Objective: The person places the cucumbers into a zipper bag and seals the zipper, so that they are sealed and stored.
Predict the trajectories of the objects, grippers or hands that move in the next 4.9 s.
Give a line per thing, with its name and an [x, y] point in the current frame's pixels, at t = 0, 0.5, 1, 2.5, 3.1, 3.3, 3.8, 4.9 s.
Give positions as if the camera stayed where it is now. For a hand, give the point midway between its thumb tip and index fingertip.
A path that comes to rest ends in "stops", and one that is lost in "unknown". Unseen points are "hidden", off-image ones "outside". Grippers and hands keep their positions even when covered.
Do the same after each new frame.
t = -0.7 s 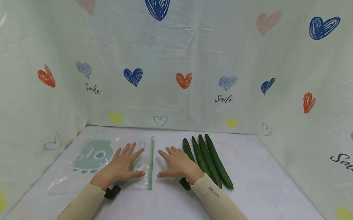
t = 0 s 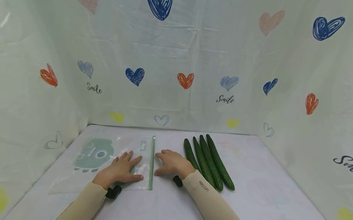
left hand: [139, 169] [139, 169] [137, 170] [142, 164] [138, 169] [137, 166] [141, 160] [140, 146]

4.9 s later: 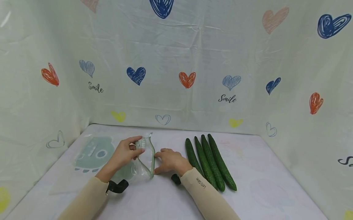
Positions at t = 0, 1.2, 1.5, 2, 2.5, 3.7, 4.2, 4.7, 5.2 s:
thick green cucumber: [196, 165] [196, 165] [196, 165] [196, 165] [195, 169] [181, 165] [179, 159] [172, 163] [159, 170]
left hand: [141, 145] [143, 152] stops
right hand: [152, 166] [179, 159] [183, 160] [187, 164] [189, 164] [175, 161] [175, 158] [174, 165] [161, 170]

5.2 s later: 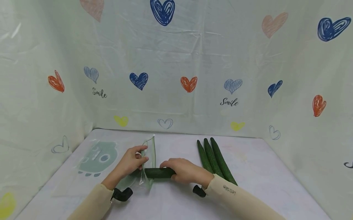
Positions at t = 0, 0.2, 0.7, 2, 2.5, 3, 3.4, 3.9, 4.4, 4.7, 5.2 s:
thick green cucumber: [161, 174] [153, 176] [144, 180] [149, 178] [135, 175] [125, 175] [126, 177] [125, 178] [120, 177] stops
right hand: [164, 174] [159, 176] [156, 180] [168, 178] [156, 177] [146, 178] [154, 180] [152, 179] [146, 180] [148, 180] [174, 163]

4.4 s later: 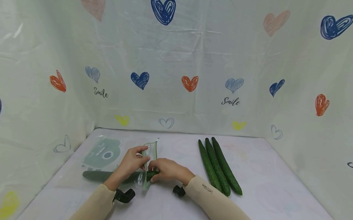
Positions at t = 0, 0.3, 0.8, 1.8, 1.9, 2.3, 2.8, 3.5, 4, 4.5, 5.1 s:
tapered green cucumber: [208, 167] [208, 167] [208, 167] [208, 169] [208, 169] [204, 170] [200, 170] [188, 171] [190, 167] [187, 160] [168, 166]
right hand: [147, 179] [149, 179] [175, 163] [203, 171] [202, 171] [198, 171] [195, 171] [186, 177] [192, 171] [194, 166] [178, 170]

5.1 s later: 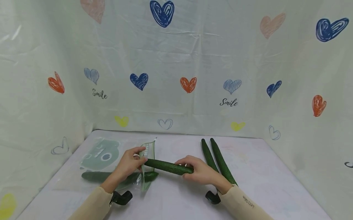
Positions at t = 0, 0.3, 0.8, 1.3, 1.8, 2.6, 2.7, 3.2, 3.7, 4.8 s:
tapered green cucumber: [167, 167] [154, 164] [139, 167] [138, 168] [141, 168] [140, 168] [138, 167] [127, 163] [121, 163] [118, 164]
right hand: [177, 171] [167, 167] [155, 168] [155, 169] [164, 169] [162, 170] [160, 169] [148, 166] [141, 167] [147, 168]

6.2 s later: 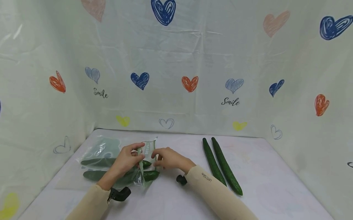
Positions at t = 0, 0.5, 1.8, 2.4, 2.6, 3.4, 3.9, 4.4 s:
slender green cucumber: [213, 166] [213, 166] [215, 168] [212, 168] [204, 169] [188, 167] [187, 165] [185, 161]
right hand: [150, 164] [183, 161] [210, 166] [207, 166] [199, 168] [186, 170] [189, 170] [191, 167]

